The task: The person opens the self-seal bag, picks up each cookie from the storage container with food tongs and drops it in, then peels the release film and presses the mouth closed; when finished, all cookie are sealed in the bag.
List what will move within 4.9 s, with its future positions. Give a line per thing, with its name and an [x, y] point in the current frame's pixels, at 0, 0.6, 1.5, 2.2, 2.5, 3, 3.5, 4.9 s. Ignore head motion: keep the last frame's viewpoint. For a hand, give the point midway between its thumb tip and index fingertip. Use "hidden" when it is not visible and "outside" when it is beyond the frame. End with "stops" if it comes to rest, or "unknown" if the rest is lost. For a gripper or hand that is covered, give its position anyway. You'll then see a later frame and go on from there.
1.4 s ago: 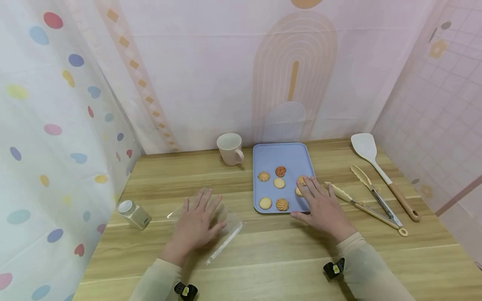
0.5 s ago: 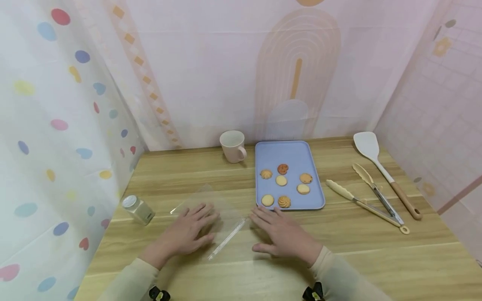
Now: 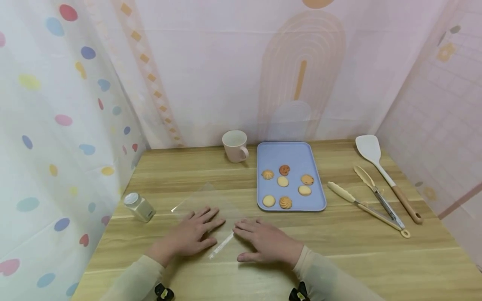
clear self-seal plastic bag: [209, 220] [214, 222] [216, 215] [216, 216] [216, 214] [217, 215] [221, 213] [226, 216]
left hand: [210, 227] [220, 229] [224, 219] [221, 216] [220, 217] [219, 213] [217, 210] [231, 212]
right hand: [225, 241] [234, 234] [232, 228] [231, 228] [231, 228] [232, 227] [239, 214] [243, 213]

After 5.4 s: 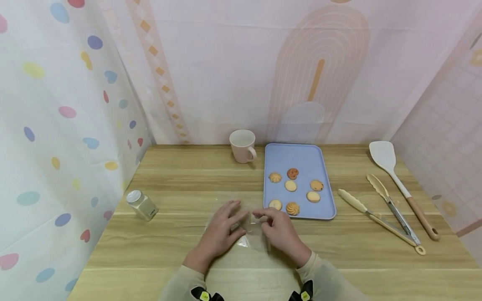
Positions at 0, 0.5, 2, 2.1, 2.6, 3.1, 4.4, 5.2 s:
clear self-seal plastic bag: [237, 221] [240, 219] [245, 221] [246, 221] [247, 224] [247, 215] stops
left hand: [236, 220] [229, 214] [227, 212] [227, 211] [230, 211] [230, 215] [214, 210] [214, 210]
right hand: [248, 218] [249, 218] [256, 214] [257, 213] [256, 210] [257, 207] [255, 211] [254, 213]

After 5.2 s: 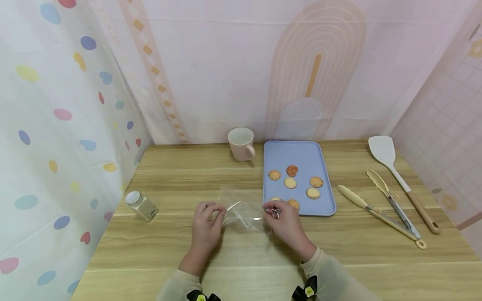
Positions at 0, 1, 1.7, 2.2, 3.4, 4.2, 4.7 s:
clear self-seal plastic bag: [244, 212] [244, 216] [246, 218] [244, 222] [242, 223] stops
left hand: [214, 209] [223, 211] [231, 207] [223, 207] [221, 211] stops
right hand: [254, 211] [253, 210] [251, 211] [248, 212] [330, 208] [377, 218] [375, 211]

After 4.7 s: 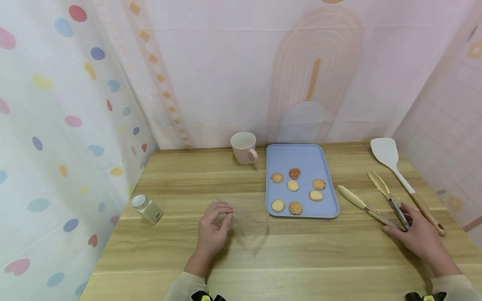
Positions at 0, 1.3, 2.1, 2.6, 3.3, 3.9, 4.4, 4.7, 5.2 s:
yellow-tipped metal food tongs: [381, 206] [334, 188] [305, 175] [307, 175] [305, 184] stops
right hand: [379, 213] [330, 191] [306, 183] [310, 182] [304, 188] [303, 191] stops

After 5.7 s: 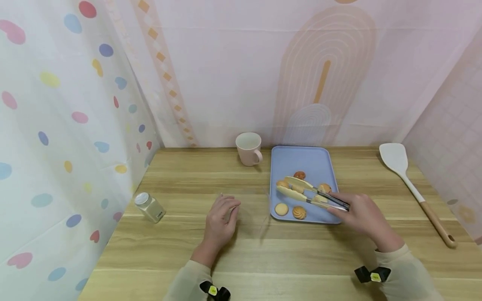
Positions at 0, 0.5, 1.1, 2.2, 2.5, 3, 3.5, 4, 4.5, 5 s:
yellow-tipped metal food tongs: [313, 196] [315, 206] [289, 214] [279, 216] [274, 218] [269, 216] [264, 215] [261, 217] [258, 217] [274, 215]
golden scalloped cookie: [282, 185] [277, 194] [256, 208] [241, 216] hidden hidden hidden hidden hidden hidden
left hand: [228, 205] [228, 204] [229, 205] [231, 208] [233, 210] [235, 212] [234, 212] [233, 211] [233, 211] [229, 205]
right hand: [315, 201] [322, 213] [294, 218] [282, 219] [278, 219] [271, 217] [267, 216] [264, 217] [261, 217] [276, 219]

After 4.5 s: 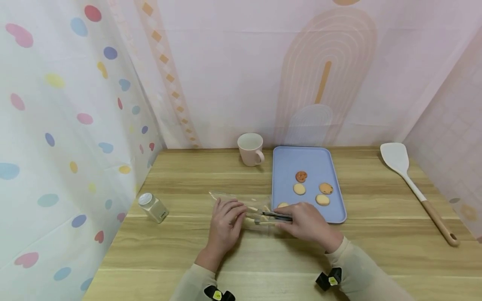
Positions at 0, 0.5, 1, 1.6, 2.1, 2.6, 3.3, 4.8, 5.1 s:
yellow-tipped metal food tongs: [261, 217] [277, 215] [272, 224] [263, 217] [299, 217] [331, 207] [330, 205] [332, 208] [324, 213]
golden swirl cookie: [302, 212] [302, 212] [302, 212] [302, 212] [302, 212] [302, 212] [301, 202] [303, 197] [291, 202]
left hand: [235, 210] [232, 205] [246, 215] [227, 206] [227, 206] [227, 208] [228, 209] [231, 210] [232, 211]
right hand: [264, 217] [278, 219] [273, 230] [265, 222] [305, 220] [334, 210] [335, 207] [336, 214] [330, 219]

